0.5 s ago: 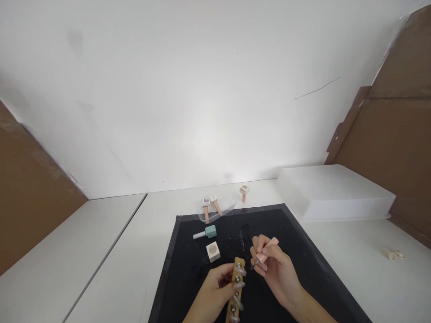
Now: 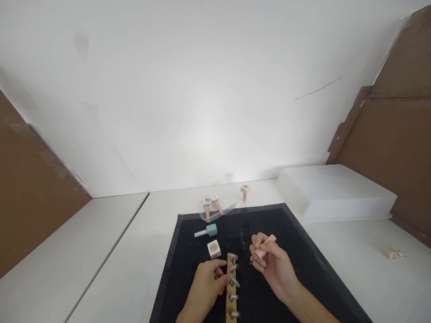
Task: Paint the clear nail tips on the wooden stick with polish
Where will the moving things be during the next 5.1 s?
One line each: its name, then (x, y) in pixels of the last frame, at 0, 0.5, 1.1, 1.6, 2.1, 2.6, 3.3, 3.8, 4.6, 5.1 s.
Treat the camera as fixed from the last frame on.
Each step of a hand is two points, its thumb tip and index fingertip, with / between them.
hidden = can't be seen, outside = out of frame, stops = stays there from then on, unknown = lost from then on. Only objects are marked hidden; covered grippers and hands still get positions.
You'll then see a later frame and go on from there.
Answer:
pink polish brush cap: (264, 249) (263, 249) (252, 251) (247, 261) (247, 270) (243, 274) (242, 272) (246, 260) (243, 265) (239, 278)
white square polish bottle: (214, 249) (215, 249) (209, 241) (216, 244) (217, 245) (218, 247) (216, 261) (207, 247) (210, 251) (210, 255)
left hand: (233, 277)/(234, 267) (214, 256)/(214, 243) (209, 244)/(209, 233) (210, 244)/(220, 244) (210, 245)/(221, 244) (214, 250)/(220, 240) (215, 274)/(212, 249) (202, 251)/(208, 237) (204, 255)/(209, 249) (207, 263)/(207, 250)
right hand: (258, 246)/(261, 249) (258, 246)/(261, 250) (248, 246)/(249, 251) (245, 261)/(236, 258) (245, 275)/(233, 260) (242, 278)/(228, 263) (239, 275)/(227, 265) (245, 257)/(234, 254) (241, 267)/(230, 260) (238, 281)/(228, 280)

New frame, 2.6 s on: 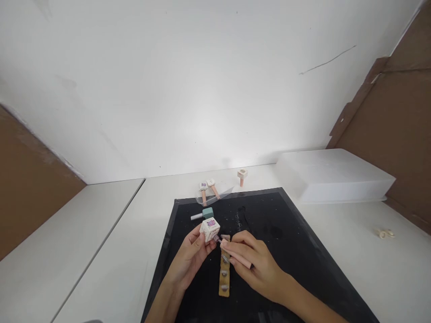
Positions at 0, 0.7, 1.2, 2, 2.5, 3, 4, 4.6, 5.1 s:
pink polish brush cap: (235, 254) (233, 252) (239, 241) (235, 246) (230, 258) (224, 257) (224, 250) (224, 253) (227, 237)
white square polish bottle: (210, 229) (208, 242) (199, 229) (201, 233) (201, 237) (209, 241) (205, 242) (206, 243) (191, 223)
left hand: (206, 232)/(213, 222) (206, 255)/(204, 231) (193, 233)/(200, 219) (195, 237)/(200, 231) (197, 244)/(198, 232) (207, 254)/(208, 231) (202, 256)/(202, 228) (203, 258)/(203, 228) (187, 228)/(186, 213)
right hand: (234, 258)/(219, 244) (230, 255)/(218, 246) (237, 238)/(226, 236) (232, 248)/(222, 241) (230, 260)/(219, 260) (227, 263)/(216, 263) (225, 255)/(229, 260) (226, 259)/(235, 269) (230, 238)/(236, 246)

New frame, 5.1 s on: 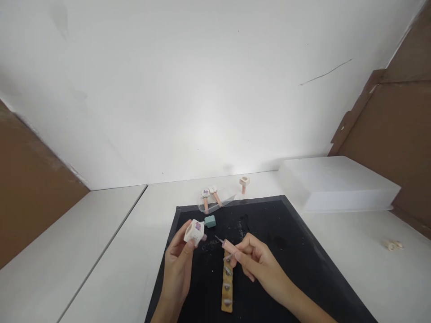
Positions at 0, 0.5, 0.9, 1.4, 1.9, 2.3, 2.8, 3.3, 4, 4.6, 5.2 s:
pink polish brush cap: (232, 249) (234, 248) (235, 250) (235, 251) (235, 248) (237, 246) (244, 241) (244, 239) (246, 237) (247, 237) (248, 241)
white square polish bottle: (195, 233) (208, 236) (209, 243) (209, 243) (209, 242) (209, 243) (208, 243) (208, 243) (208, 243) (208, 243) (219, 232)
left hand: (191, 238)/(190, 223) (210, 240)/(207, 227) (210, 246)/(209, 235) (208, 250)/(208, 233) (208, 249)/(212, 234) (204, 248)/(205, 227) (214, 269)/(218, 272) (224, 275)/(225, 269) (227, 276)/(233, 266) (214, 248)/(219, 243) (211, 237)/(226, 226)
right hand: (234, 249)/(241, 258) (237, 244)/(240, 254) (237, 252)/(240, 254) (235, 253)/(239, 253) (236, 249)/(240, 251) (237, 247)/(241, 249) (244, 234)/(250, 242) (246, 233)/(251, 241) (247, 229)/(252, 239) (248, 231)/(254, 241) (249, 233)/(255, 243)

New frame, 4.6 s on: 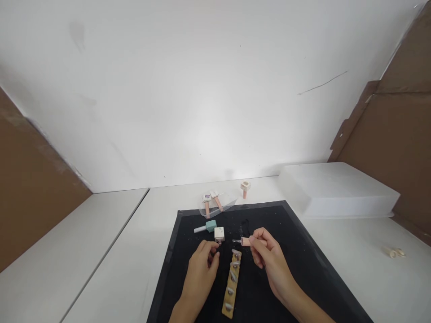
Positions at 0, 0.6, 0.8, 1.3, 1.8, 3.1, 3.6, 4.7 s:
pink polish brush cap: (249, 241) (250, 245) (250, 244) (250, 244) (250, 244) (248, 245) (249, 244) (244, 250)
white square polish bottle: (220, 234) (221, 237) (219, 239) (202, 238) (208, 244) (213, 246) stops
left hand: (216, 252)/(221, 247) (213, 241)/(227, 231) (211, 244)/(225, 230) (196, 248)/(205, 232) (200, 251)/(213, 241) (204, 256)/(217, 247) (204, 258)/(217, 248) (224, 270)/(221, 252)
right hand: (250, 235)/(256, 245) (251, 238)/(257, 247) (251, 237)/(256, 247) (250, 237)/(256, 246) (250, 237)/(256, 247) (249, 238)/(255, 249) (250, 237)/(256, 248) (245, 240)/(250, 252)

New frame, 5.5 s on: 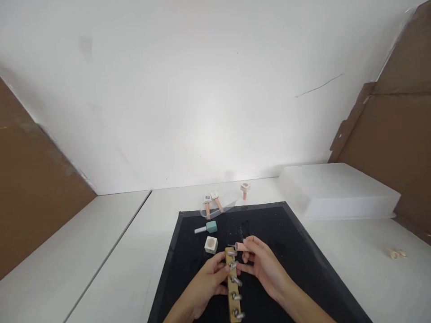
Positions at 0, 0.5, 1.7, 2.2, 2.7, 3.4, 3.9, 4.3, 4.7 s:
wooden stick with nail tips: (233, 284) (229, 269) (233, 275) (233, 275) (233, 275) (233, 275) (234, 281) (232, 284) (229, 280)
pink polish brush cap: (242, 247) (247, 238) (246, 239) (246, 240) (246, 239) (248, 239) (247, 239) (250, 236) (250, 237)
white square polish bottle: (211, 245) (211, 245) (200, 237) (203, 240) stops
left hand: (234, 262)/(239, 253) (222, 251)/(230, 247) (200, 244)/(203, 232) (201, 246)/(207, 233) (202, 250)/(212, 241) (221, 262)/(226, 245) (230, 270)/(227, 251) (238, 278)/(238, 264) (228, 262)/(232, 253)
right hand: (244, 239)/(249, 249) (248, 232)/(247, 233) (246, 231)/(246, 236) (246, 230)/(246, 235) (246, 231)/(247, 236) (248, 228)/(250, 236) (247, 229)/(250, 237) (251, 227)/(252, 232) (251, 229)/(248, 233)

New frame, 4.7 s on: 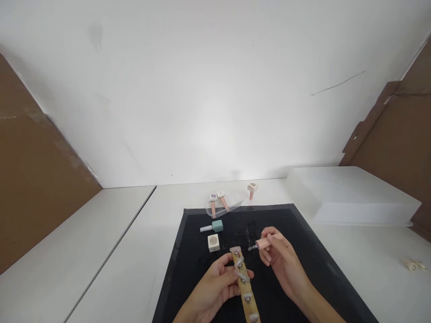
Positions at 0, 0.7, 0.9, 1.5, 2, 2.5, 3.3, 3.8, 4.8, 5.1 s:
wooden stick with nail tips: (245, 286) (239, 276) (238, 275) (240, 278) (237, 275) stops
pink polish brush cap: (266, 241) (259, 255) (262, 256) (268, 257) (266, 253) (259, 258) (259, 255) (265, 260) (264, 263) (263, 259)
left hand: (242, 266)/(244, 256) (231, 257)/(238, 248) (231, 257)/(237, 247) (235, 261)/(240, 249) (230, 258)/(235, 246) stops
right hand: (267, 233)/(263, 236) (260, 252)/(255, 252) (261, 253)/(259, 258) (267, 253)/(265, 259) (266, 253)/(260, 253) (257, 249)/(253, 257) (252, 255)/(251, 257) (257, 253)/(259, 275) (254, 259)/(257, 279) (257, 259)/(255, 265)

